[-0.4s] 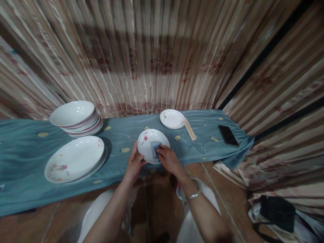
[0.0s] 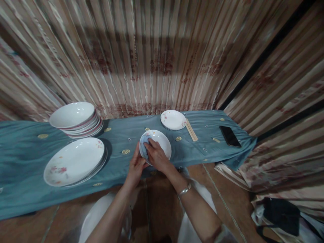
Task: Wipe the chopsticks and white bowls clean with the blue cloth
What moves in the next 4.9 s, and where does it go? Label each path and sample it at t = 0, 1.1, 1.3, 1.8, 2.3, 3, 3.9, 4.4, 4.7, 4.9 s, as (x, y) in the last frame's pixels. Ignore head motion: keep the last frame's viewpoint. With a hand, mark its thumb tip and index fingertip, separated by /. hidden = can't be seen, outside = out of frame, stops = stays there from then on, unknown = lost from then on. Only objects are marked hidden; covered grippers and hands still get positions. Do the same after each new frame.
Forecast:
small white floral bowl: (155, 148) (156, 148) (158, 149) (157, 152) (150, 149) (146, 145) (151, 149) (147, 144) (147, 142) (148, 141)
blue cloth: (145, 147) (144, 153) (144, 144) (155, 137) (162, 143) (159, 152) (163, 144) (159, 153) (158, 163) (161, 147)
left hand: (148, 157)/(138, 143) (147, 158)/(139, 144) (149, 158)/(141, 143) (150, 162)/(141, 147) (142, 159)/(133, 145) (140, 154)/(128, 143) (144, 156)/(145, 155) (145, 155)/(141, 150) (146, 155)/(141, 149) (149, 155)/(142, 147)
right hand: (149, 151)/(143, 143) (148, 157)/(139, 149) (147, 148)/(143, 138) (158, 138)/(156, 133) (164, 142)/(167, 142) (163, 149)/(163, 154) (168, 143)/(168, 145) (161, 151)/(164, 154) (157, 157)/(159, 163) (161, 146)/(160, 149)

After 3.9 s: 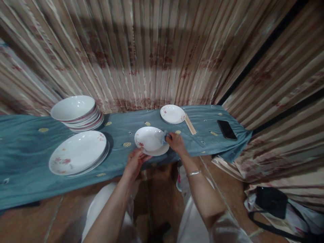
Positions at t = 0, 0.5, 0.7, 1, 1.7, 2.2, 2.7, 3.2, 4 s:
small white floral bowl: (151, 141) (147, 137) (147, 135) (148, 134) (164, 138) (164, 140) (151, 143) (148, 146) (151, 145)
blue cloth: (163, 138) (159, 146) (158, 155) (161, 139) (179, 142) (183, 148) (173, 149) (168, 143) (136, 140)
left hand: (145, 148)/(146, 147) (146, 147)/(142, 142) (147, 146)/(142, 142) (150, 146)/(143, 139) (156, 155)/(157, 142) (154, 154)/(144, 142) (134, 145)/(136, 140) (136, 145)/(134, 144) (140, 142)/(140, 137)
right hand: (167, 137)/(167, 138) (161, 144)/(163, 147) (157, 149)/(159, 155) (161, 139)/(160, 142) (181, 126)/(171, 130) (180, 134)/(178, 133) (168, 137)/(165, 137) (166, 136)/(166, 137) (138, 145)/(131, 137)

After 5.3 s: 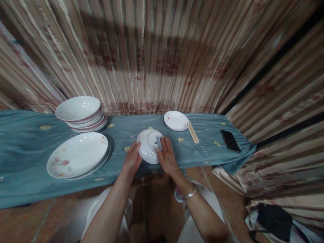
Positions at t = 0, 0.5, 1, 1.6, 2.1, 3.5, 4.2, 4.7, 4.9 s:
blue cloth: (160, 143) (154, 139) (145, 140) (165, 137) (164, 144) (144, 155) (164, 151) (162, 141) (158, 138)
left hand: (143, 142)/(142, 139) (146, 144)/(146, 139) (148, 145)/(148, 139) (148, 146)/(149, 141) (143, 143)/(143, 140) (136, 143)/(146, 143) (143, 147)/(144, 142) stops
right hand: (158, 150)/(161, 138) (150, 147)/(154, 132) (148, 145)/(145, 134) (166, 130)/(161, 130) (163, 147)/(166, 140) (148, 164)/(141, 155) (159, 158)/(165, 145) (163, 139)/(161, 134) (158, 134)/(156, 133)

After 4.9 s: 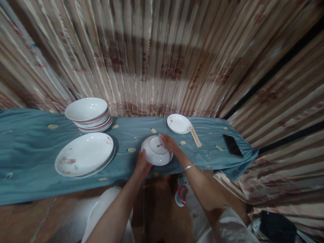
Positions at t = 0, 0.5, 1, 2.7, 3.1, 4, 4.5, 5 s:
blue cloth: (161, 140) (149, 139) (150, 153) hidden (171, 147) (159, 156) (146, 149) (146, 143)
right hand: (162, 136)/(159, 135) (147, 140)/(150, 134) (149, 161)/(150, 147) unknown

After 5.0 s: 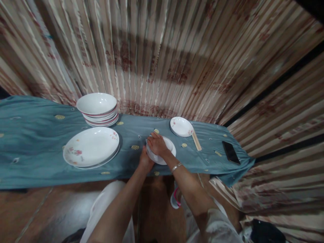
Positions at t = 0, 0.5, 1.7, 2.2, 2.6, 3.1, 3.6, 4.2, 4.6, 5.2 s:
blue cloth: (149, 142) (151, 138) (176, 153) (165, 162) (156, 152) (149, 146) (165, 141) (162, 153) (147, 146) (158, 138)
right hand: (148, 141)/(147, 140) (150, 140)/(148, 137) (168, 158)/(173, 150) (158, 174)/(161, 160) (153, 167)/(148, 158) (150, 150)/(147, 143) (161, 146)/(162, 139) (161, 162)/(159, 152) (146, 153)/(143, 150) (159, 138)/(158, 136)

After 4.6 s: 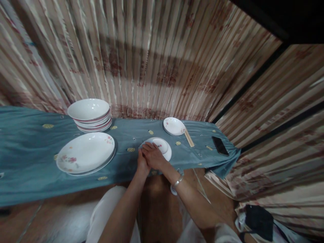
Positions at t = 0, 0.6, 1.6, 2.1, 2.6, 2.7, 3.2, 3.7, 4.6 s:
blue cloth: (143, 147) (153, 139) (170, 156) (162, 163) (153, 154) (152, 151) (146, 145) (151, 141) (168, 148)
right hand: (143, 154)/(140, 152) (154, 139)/(153, 137) (164, 162)/(169, 153) (156, 176)/(158, 162) (151, 169)/(146, 160) (150, 167)/(145, 158) (146, 153)/(144, 145) (149, 145)/(149, 138) (166, 153)/(169, 145)

